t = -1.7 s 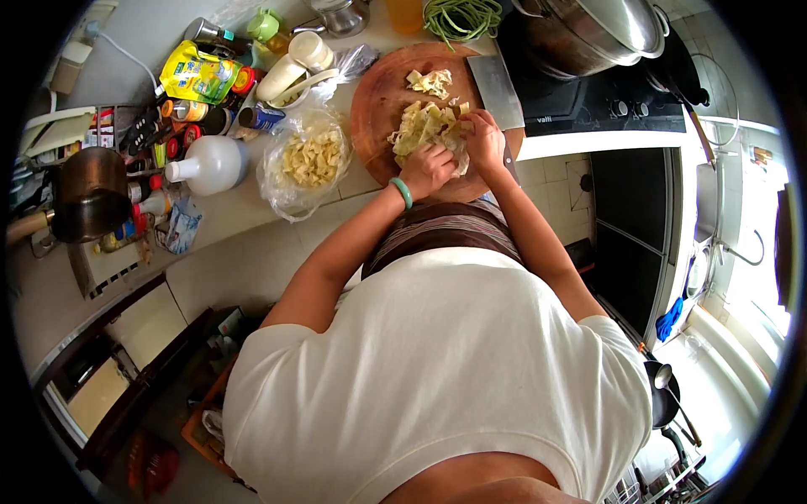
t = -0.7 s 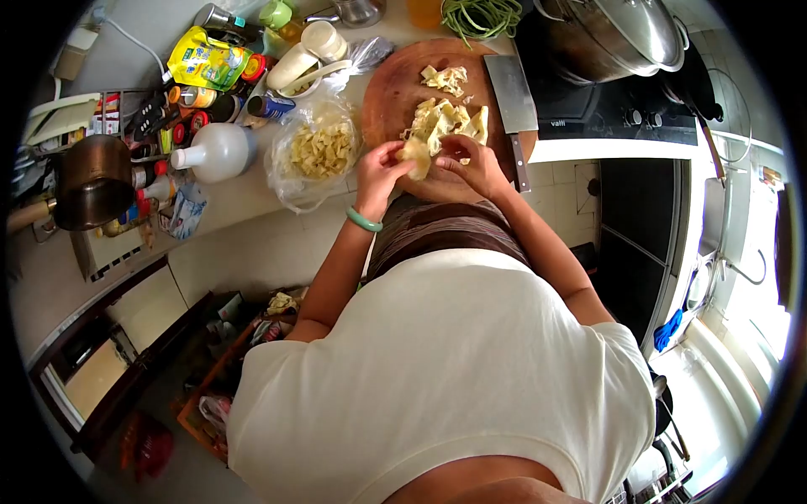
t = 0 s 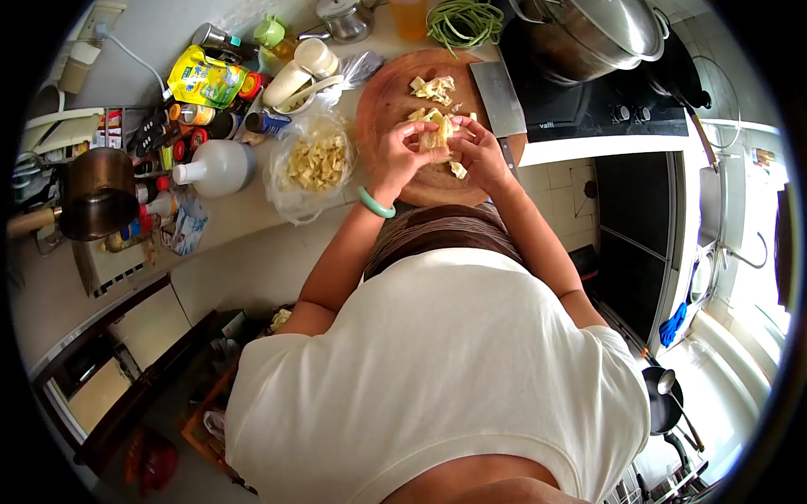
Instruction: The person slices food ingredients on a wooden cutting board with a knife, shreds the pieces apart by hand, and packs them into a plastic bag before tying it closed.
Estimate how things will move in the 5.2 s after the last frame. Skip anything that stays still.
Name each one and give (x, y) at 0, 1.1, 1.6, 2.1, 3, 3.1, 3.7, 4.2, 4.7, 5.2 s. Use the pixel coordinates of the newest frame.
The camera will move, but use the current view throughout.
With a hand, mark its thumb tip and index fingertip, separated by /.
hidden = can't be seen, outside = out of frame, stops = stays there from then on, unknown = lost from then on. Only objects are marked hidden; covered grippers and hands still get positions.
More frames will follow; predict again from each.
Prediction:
pale yellow tofu skin piece: (435, 135) (451, 124) (447, 120) (446, 129) (451, 122) (447, 120) (432, 126) stops
left hand: (447, 151)/(437, 130) (440, 143)/(445, 132) (433, 134)/(430, 123) (443, 134)/(443, 121) (434, 139)/(435, 138) (435, 135)/(435, 132) (415, 118)/(429, 111) (420, 125)/(439, 117) (434, 128)/(439, 117) (424, 128)/(408, 118)
right hand: (451, 138)/(449, 123) (457, 140)/(453, 116) (457, 136)/(449, 111) (462, 118)/(447, 120) (460, 113)/(455, 125) (458, 117)/(452, 123) (452, 132)/(447, 118) (440, 147)/(450, 130) (438, 144)/(443, 132) (443, 135)/(444, 134)

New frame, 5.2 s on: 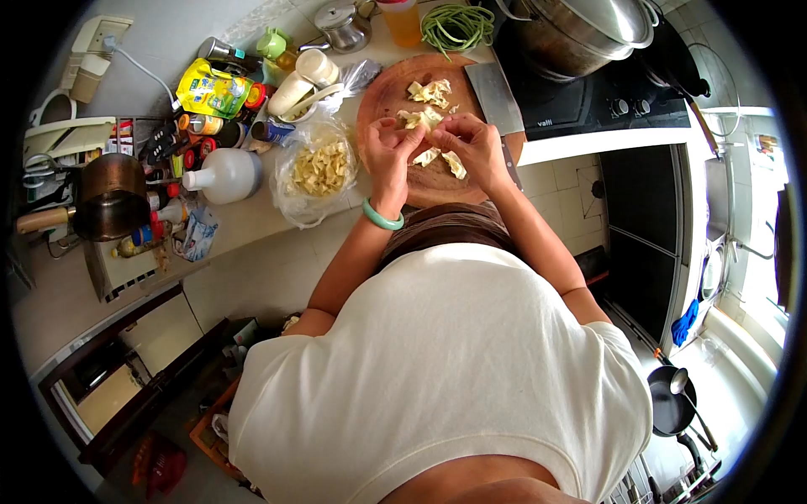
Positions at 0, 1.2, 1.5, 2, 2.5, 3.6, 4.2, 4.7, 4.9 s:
pale yellow tofu skin piece: (424, 127) (431, 131) (435, 121) (422, 138) (410, 161) (401, 137) (409, 145) (420, 147) (426, 141)
left hand: (416, 127)/(402, 119) (431, 137)/(427, 130) (431, 136)/(426, 130) (425, 139)/(422, 125) (394, 161)/(393, 160) (382, 132)/(382, 126) (393, 134)/(397, 132) (417, 129)/(415, 122) (427, 125)/(422, 114)
right hand: (435, 133)/(437, 133) (437, 131)/(439, 134) (445, 130)/(449, 130) (427, 130)/(434, 125) (424, 166)/(423, 164) (426, 157)/(436, 144) (409, 166)/(422, 159) (418, 169)/(425, 159) (426, 162)/(436, 146)

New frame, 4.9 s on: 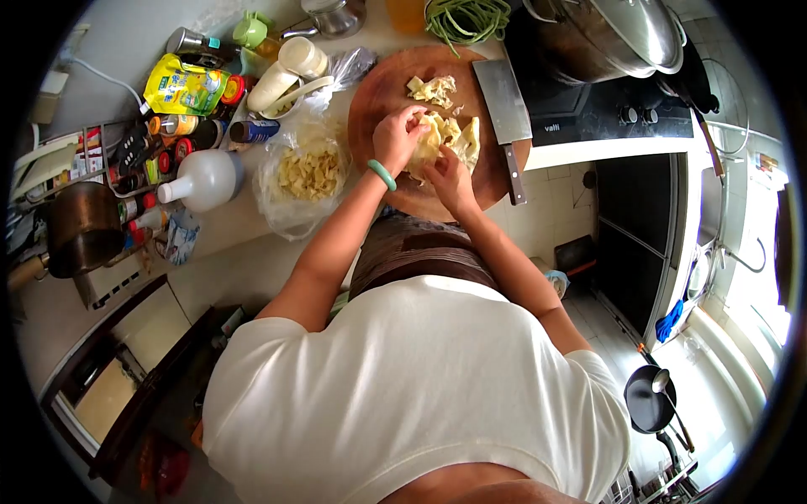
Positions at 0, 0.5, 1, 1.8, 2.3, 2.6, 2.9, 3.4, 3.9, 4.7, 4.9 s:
pale yellow tofu skin piece: (424, 89) (425, 89) (401, 90) (399, 114) (414, 123) (444, 141) (450, 136) (456, 130) (450, 123) (426, 158) (424, 152)
left hand: (429, 128)/(423, 115) (414, 83)/(419, 75) (395, 85)/(397, 76) (383, 106)/(372, 99) (398, 124)/(379, 91) (436, 162)/(430, 158) (443, 169)/(436, 164) (452, 147)/(448, 114) (441, 144)/(433, 139) (426, 118)/(425, 111) (432, 119)/(431, 110)
right hand: (426, 168)/(437, 150) (452, 174)/(452, 158) (436, 92)/(427, 73) (417, 129)/(410, 109) (431, 124)/(429, 107) (444, 124)/(455, 116) (461, 109)/(476, 97) (460, 120)/(468, 110) (459, 124)/(463, 103) (426, 187)/(427, 188) (417, 180)/(418, 186)

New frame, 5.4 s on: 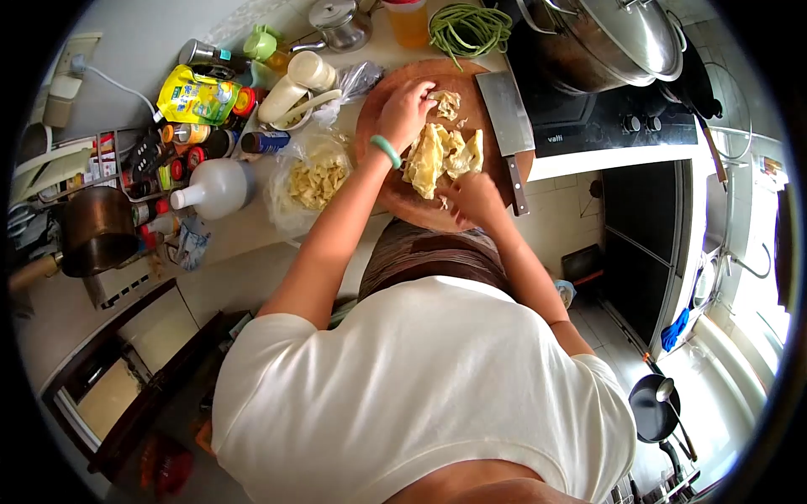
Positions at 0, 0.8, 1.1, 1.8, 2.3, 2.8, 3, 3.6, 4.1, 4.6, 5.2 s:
pile of pale yellow tofu skin sheets: (444, 155) (444, 155) (444, 155) (444, 155) (444, 155) (440, 161) (445, 161) (455, 166) stops
pale yellow tofu skin piece: (444, 105) (435, 129) (426, 142) (424, 154) (418, 173) (426, 163) hidden hidden hidden hidden hidden
left hand: (434, 109)/(431, 88) (427, 121)/(431, 115) (415, 133)/(418, 124) (413, 152)/(419, 144) (415, 167)/(417, 169) (416, 169)/(409, 156) (420, 165)/(397, 142) (432, 166)/(422, 154) (460, 172)/(447, 164) (474, 186)/(459, 181) (462, 175)/(449, 172)
right hand: (435, 190)/(452, 202) (443, 132)/(444, 125) (443, 134)/(437, 137) (426, 160)/(432, 146) (430, 168)/(428, 163) (456, 155)/(458, 146) (484, 160)/(481, 147) (438, 141)/(421, 136) (457, 147)/(447, 141) (482, 161)/(471, 159) (482, 156)/(471, 150)

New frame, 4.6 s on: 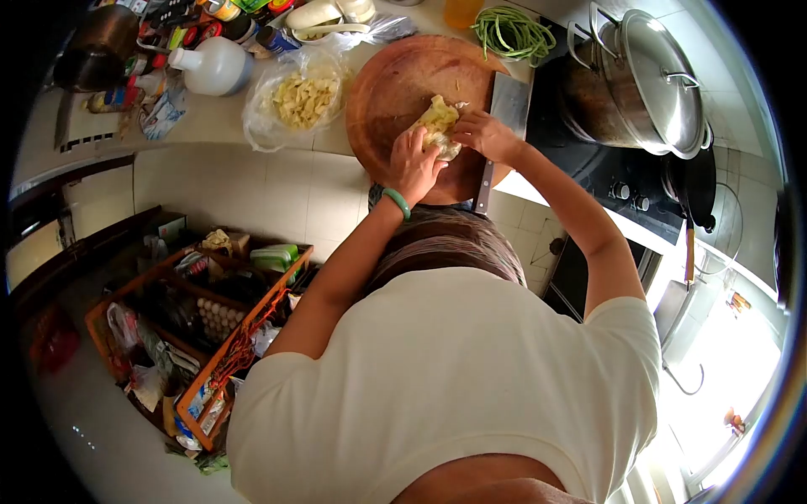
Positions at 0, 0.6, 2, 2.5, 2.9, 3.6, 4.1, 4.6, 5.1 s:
pile of pale yellow tofu skin sheets: (438, 130) (443, 133) (420, 107) (411, 110) (418, 112) (419, 108) (414, 107) (388, 96) (401, 100)
left hand: (446, 164)/(434, 153) (439, 147)/(429, 137) (418, 127)/(417, 109) (403, 107)/(405, 92) (410, 127)/(411, 113) (407, 115)/(397, 79) (410, 115)/(404, 101) (407, 109)/(403, 99) (406, 117)/(404, 99)
right hand: (465, 146)/(455, 139) (467, 141)/(459, 131) (423, 138)/(427, 130) (445, 150)/(454, 145) (429, 131)/(439, 124) (446, 158)/(471, 152) (440, 141)/(450, 142) (413, 137)/(417, 130) (475, 163)/(504, 160)

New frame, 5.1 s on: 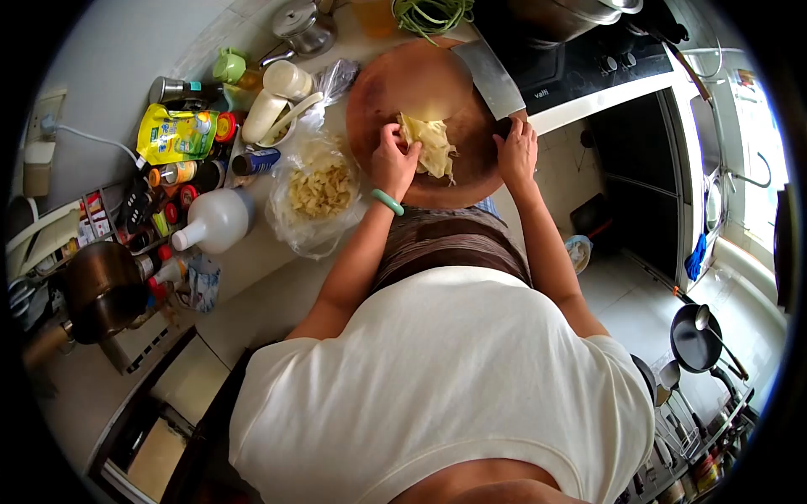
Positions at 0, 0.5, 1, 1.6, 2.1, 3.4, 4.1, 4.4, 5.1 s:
steel cleaver with dark handle: (496, 89) (501, 103) (445, 136) (483, 120) (480, 131) (466, 156) stops
pile of pale yellow tofu skin sheets: (429, 145) (435, 145) (434, 140) (436, 141) (441, 148) (444, 155) stops
left hand: (418, 143)/(404, 130) (436, 139)/(438, 109) (427, 143)/(439, 132) (431, 127)/(420, 94) (430, 137)/(431, 122) (439, 159)/(442, 149) (436, 159)/(448, 150) (438, 158)/(450, 149) (434, 160)/(446, 154)
right hand: (496, 136)/(515, 117) (501, 141)/(510, 146) (455, 184)/(472, 196) (493, 163)/(494, 180) (491, 158)/(497, 177) (481, 186)/(491, 205) (484, 192)/(494, 214) (484, 189)/(492, 216) (485, 179)/(494, 207)

